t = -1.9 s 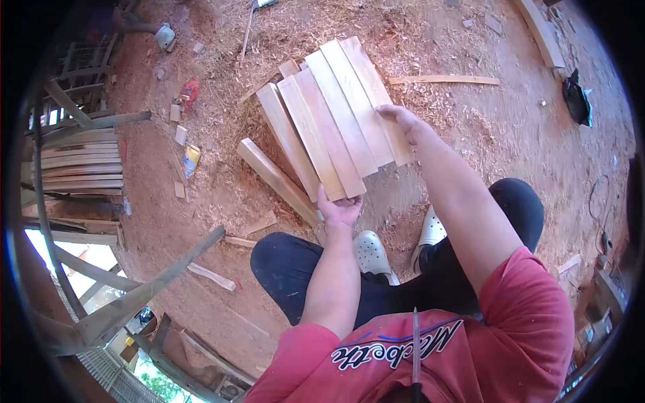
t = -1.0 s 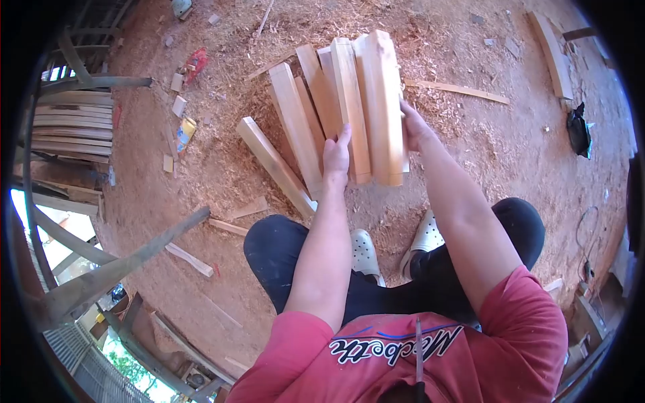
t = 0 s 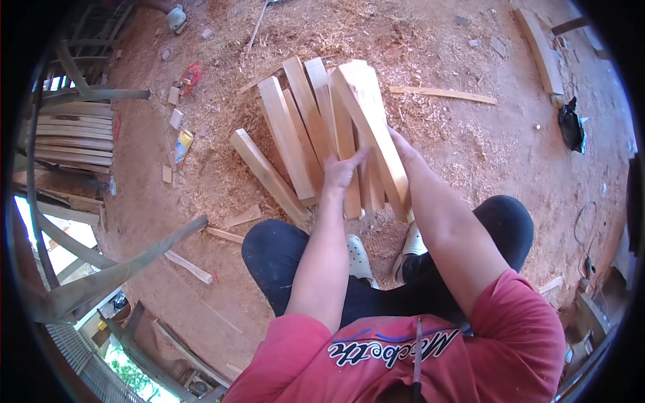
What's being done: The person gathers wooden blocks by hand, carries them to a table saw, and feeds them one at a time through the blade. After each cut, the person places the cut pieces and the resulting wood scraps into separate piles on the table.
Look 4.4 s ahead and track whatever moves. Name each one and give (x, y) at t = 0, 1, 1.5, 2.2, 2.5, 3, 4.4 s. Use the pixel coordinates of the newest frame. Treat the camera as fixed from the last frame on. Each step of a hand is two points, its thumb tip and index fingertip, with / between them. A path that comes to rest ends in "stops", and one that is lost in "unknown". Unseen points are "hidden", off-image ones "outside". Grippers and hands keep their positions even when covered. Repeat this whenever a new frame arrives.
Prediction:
bundle of wooden blocks: (367, 136) hidden hidden outside outside outside outside

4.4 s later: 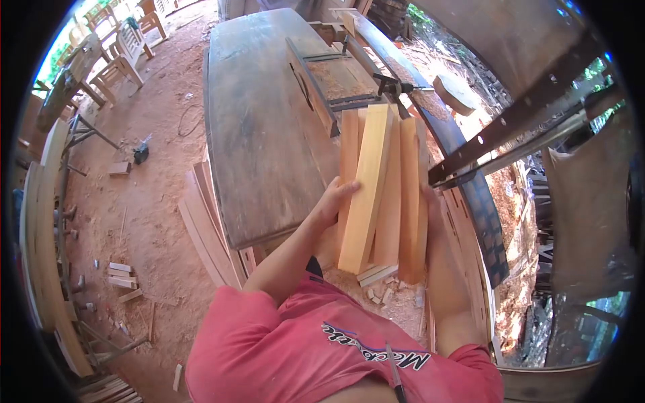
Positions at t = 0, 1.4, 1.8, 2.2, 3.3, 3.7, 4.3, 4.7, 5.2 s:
bundle of wooden blocks: (383, 189) (373, 114) (402, 102) (374, 110) (354, 94) stops
wooden block: hidden (351, 127) (355, 71) (262, 149) (239, 184) (274, 180) (290, 162) (296, 155) (328, 142)
left hand: (359, 184)/(360, 177) (365, 116)/(355, 110) (384, 149)/(376, 143) (283, 198)/(275, 199) (246, 192)/(246, 201) (284, 183)/(281, 189) (271, 169)/(284, 172) (300, 156)/(298, 164) (321, 137)/(317, 149)
right hand: (425, 185)/(407, 183) (376, 104)/(389, 100) (356, 100)/(372, 86) (404, 135)/(428, 145) (376, 120)/(385, 123) (305, 213)/(295, 196) (341, 173)/(304, 197) (329, 196)/(336, 171) (343, 200)/(350, 168)

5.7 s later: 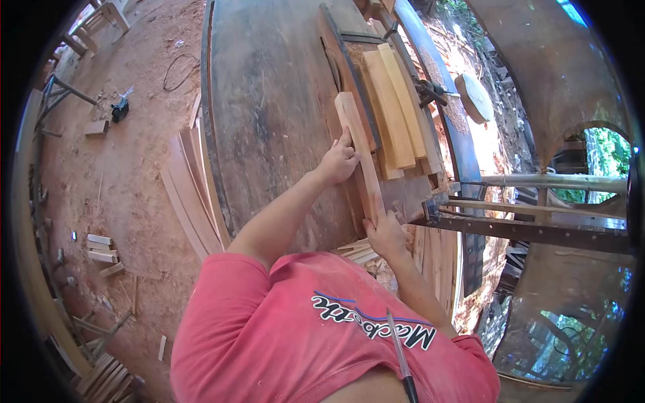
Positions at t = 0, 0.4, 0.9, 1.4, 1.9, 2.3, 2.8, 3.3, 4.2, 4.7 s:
wooden block: (362, 157) (360, 145) (357, 138) (357, 141) (371, 121) (375, 92) (369, 58) (379, 115) (386, 187) (371, 163)
left hand: (359, 153)/(350, 162) (357, 144)/(356, 148) (356, 135)/(353, 141) (356, 139)/(355, 145) (356, 118)/(358, 124) (358, 100)/(361, 111) (358, 86)/(362, 101) (364, 118)/(354, 103) (381, 200)/(387, 197) (362, 149)/(366, 142)
right hand: (368, 222)/(380, 192) (366, 211)/(377, 181) (364, 202)/(375, 172) (364, 206)/(375, 175) (396, 164)/(405, 141) (415, 88)/(422, 83) (401, 16)/(410, 26) (409, 136)/(428, 114) (426, 230)/(416, 232) (383, 225)/(397, 208)

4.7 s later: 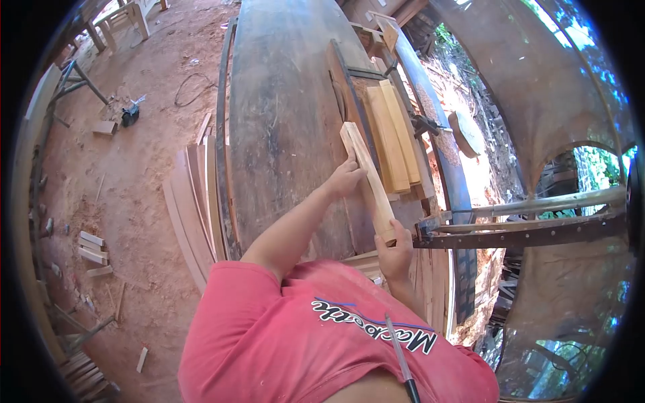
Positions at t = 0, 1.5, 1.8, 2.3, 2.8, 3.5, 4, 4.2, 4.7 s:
wooden block: (370, 181) (370, 77) (378, 145) (378, 197) (366, 185) (360, 176) (357, 168) stops
left hand: (362, 169)/(365, 165) (360, 106)/(350, 97) (359, 141)/(360, 148) (362, 210)/(367, 202) (371, 183)/(363, 192) (362, 179)/(353, 184) (360, 168)/(357, 174) (359, 166)/(356, 171) (358, 163)/(356, 166)
right hand: (380, 236)/(393, 220) (390, 39)/(400, 40) (403, 179)/(426, 158) (391, 255)/(401, 238) (366, 249)/(382, 231) (367, 242)/(377, 212) (365, 231)/(374, 200) (365, 228)/(374, 199) (364, 225)/(373, 196)

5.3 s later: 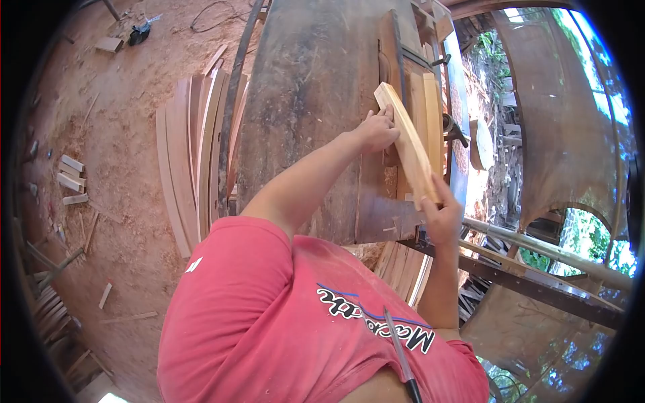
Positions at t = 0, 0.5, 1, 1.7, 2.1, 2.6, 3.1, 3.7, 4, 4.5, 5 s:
wooden block: (408, 141) (429, 112) (434, 81) (430, 119) (383, 172) (382, 213) (381, 227) (395, 300) (382, 306) (345, 299) hidden
small wood scrap: hidden hidden hidden hidden hidden hidden hidden (412, 266) (393, 227) stops
left hand: (393, 134)/(387, 135) (404, 115)/(399, 118) (410, 101)/(408, 108) (402, 121)/(401, 122) (374, 164)/(368, 160) (364, 231)/(364, 227) (375, 243)/(380, 226) (407, 275)/(415, 269) (390, 233)/(387, 227) (385, 236)/(378, 230) (388, 236)/(374, 233)
right hand: (426, 197)/(436, 176) (477, 126)/(476, 121) (485, 63)/(482, 69) (472, 140)/(477, 131) (372, 236)/(386, 229) (389, 265)/(375, 261) (391, 270)/(378, 270) (416, 337)/(413, 329) (386, 317)/(383, 315) (348, 307)/(346, 307) (396, 265)/(391, 260)

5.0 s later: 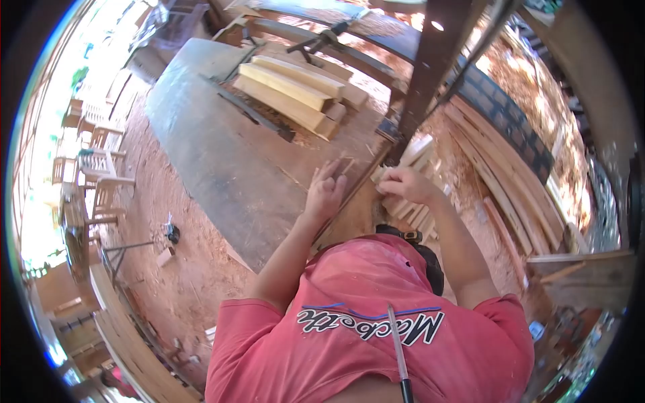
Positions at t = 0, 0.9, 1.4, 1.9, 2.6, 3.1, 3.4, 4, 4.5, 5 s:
wooden block: (282, 105) (291, 134) (290, 158) (293, 146) (286, 142) (282, 138) (281, 137) (281, 138) (273, 132) (250, 101)
left hand: (342, 178)/(336, 188) (292, 186)/(295, 182) (273, 153)/(273, 155) (285, 153)/(291, 162) (280, 148)/(287, 156) (275, 143)/(282, 146) (274, 141)/(281, 144) (271, 141)/(279, 143) (252, 136)/(264, 136) (232, 123)/(249, 121)
right hand: (384, 187)/(381, 186) (353, 156)/(335, 175) (324, 211)/(325, 173) (325, 196)/(311, 168) (318, 191)/(306, 163) (309, 186)/(301, 158) (308, 183)/(298, 156) (307, 186)/(296, 157) (289, 169)/(281, 143) (220, 110)/(224, 96)

